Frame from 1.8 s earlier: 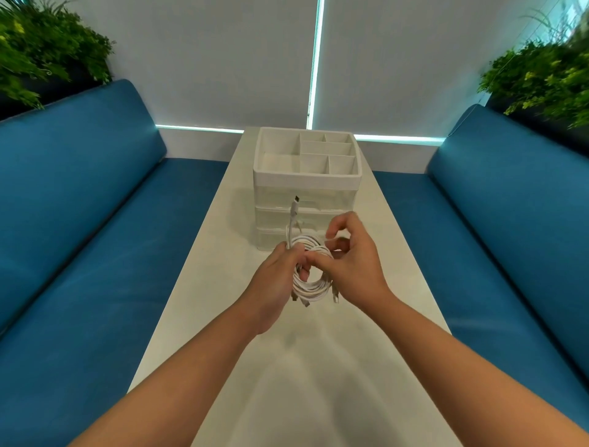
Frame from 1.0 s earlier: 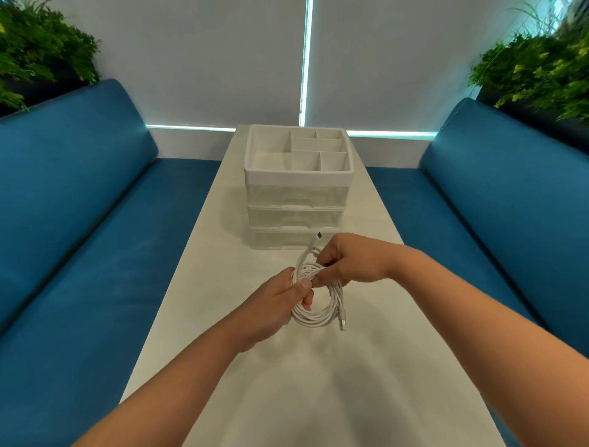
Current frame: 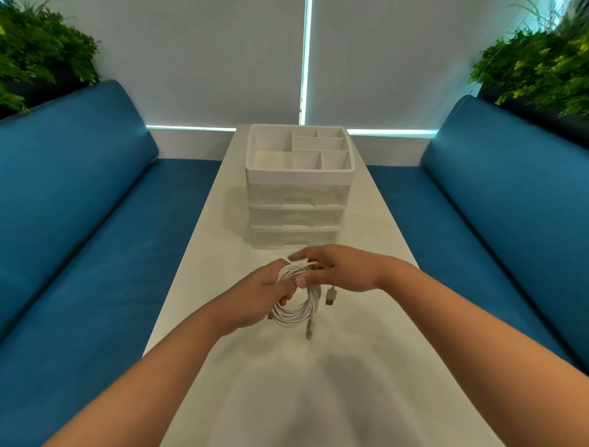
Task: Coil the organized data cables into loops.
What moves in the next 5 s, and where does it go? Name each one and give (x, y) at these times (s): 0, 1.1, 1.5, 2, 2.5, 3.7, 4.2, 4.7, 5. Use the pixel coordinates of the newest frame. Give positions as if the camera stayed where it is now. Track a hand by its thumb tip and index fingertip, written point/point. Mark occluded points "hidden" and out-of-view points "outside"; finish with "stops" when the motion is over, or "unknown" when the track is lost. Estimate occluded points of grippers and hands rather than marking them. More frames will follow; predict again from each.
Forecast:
coiled white data cables: (296, 294) (298, 269) (305, 263) (303, 267) (305, 263) (295, 271) (301, 267) (304, 252) (290, 254)
left hand: (300, 278)/(298, 286) (288, 240)/(298, 257) (291, 236)/(304, 251) (290, 239)/(300, 254) (290, 232)/(297, 244) (286, 238)/(291, 237) (287, 231)/(296, 253) (286, 231)/(292, 256) (291, 244)/(309, 248)
right hand: (293, 279)/(285, 265) (312, 254)/(292, 244) (315, 245)/(300, 234) (316, 246)/(302, 241) (314, 236)/(288, 254) (293, 268)/(286, 267) (300, 279)/(300, 267) (309, 260)/(307, 257) (294, 275)/(289, 249)

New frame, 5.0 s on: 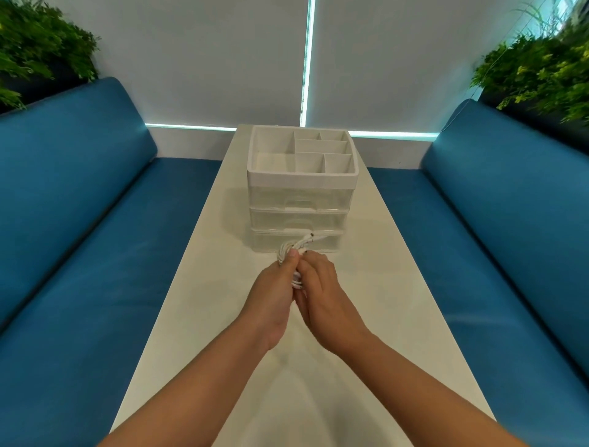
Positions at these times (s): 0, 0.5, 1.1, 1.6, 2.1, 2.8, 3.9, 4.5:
coiled white data cables: (293, 260) (287, 277) (295, 263) (296, 264) (304, 275) (308, 260) (316, 259) (312, 264)
left hand: (293, 250)/(312, 254) (284, 261)/(287, 280) (273, 245)/(294, 251) (277, 237)/(297, 233) (292, 255)/(302, 246) (285, 225)/(313, 251) (298, 244)/(321, 248) (296, 222)/(317, 240)
right hand: (296, 282)/(291, 255) (286, 272)/(288, 246) (308, 247)/(304, 255) (309, 249)/(312, 229) (300, 239)/(294, 250) (302, 225)/(303, 240) (321, 227)/(330, 239) (313, 216)/(316, 236)

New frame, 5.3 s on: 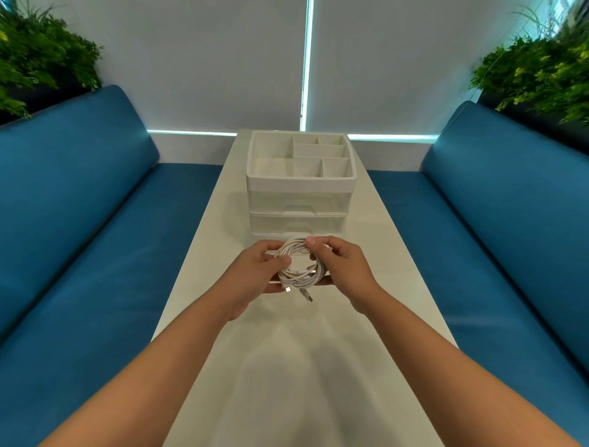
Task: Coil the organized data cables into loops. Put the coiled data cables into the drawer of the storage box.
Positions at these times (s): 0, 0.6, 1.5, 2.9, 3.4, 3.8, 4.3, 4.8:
coiled white data cables: (300, 263) (291, 261) (245, 249) (267, 219) (306, 213) (303, 239) (306, 240) (309, 242)
clear plastic drawer: (298, 224) (298, 224) (296, 226) (297, 251) (304, 240) stops
left hand: (291, 258)/(292, 248) (276, 257)/(273, 240) (232, 249)/(228, 239) (251, 218)/(247, 206) (292, 214)/(293, 214) (293, 237)/(292, 237) (303, 226)/(300, 216) (302, 243)/(320, 240)
right hand: (309, 237)/(302, 243) (316, 234)/(306, 242) (301, 234)/(295, 229) (316, 267)/(310, 267) (336, 254)/(358, 237) (326, 264)/(355, 243) (334, 258)/(353, 245) (334, 259)/(353, 246)

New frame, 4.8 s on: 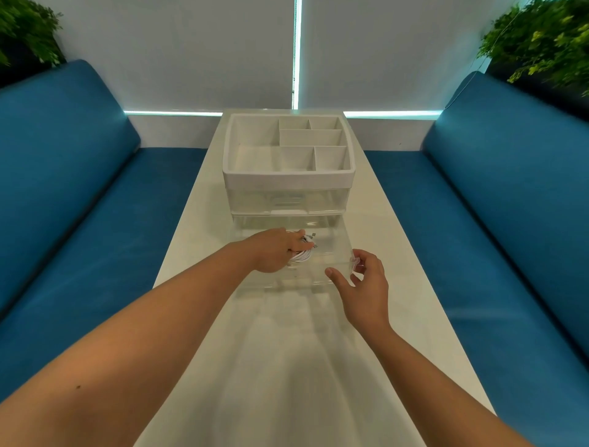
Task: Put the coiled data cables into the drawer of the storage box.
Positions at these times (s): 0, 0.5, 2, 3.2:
clear plastic drawer: (293, 252) (289, 252) (290, 226) (287, 224)
left hand: (292, 247)/(314, 241) (300, 207)/(305, 201) (281, 167)/(271, 172) (282, 169)/(262, 146)
right hand: (330, 267)/(351, 251) (328, 268)/(351, 252) (321, 216)/(340, 210) (316, 223)/(340, 197)

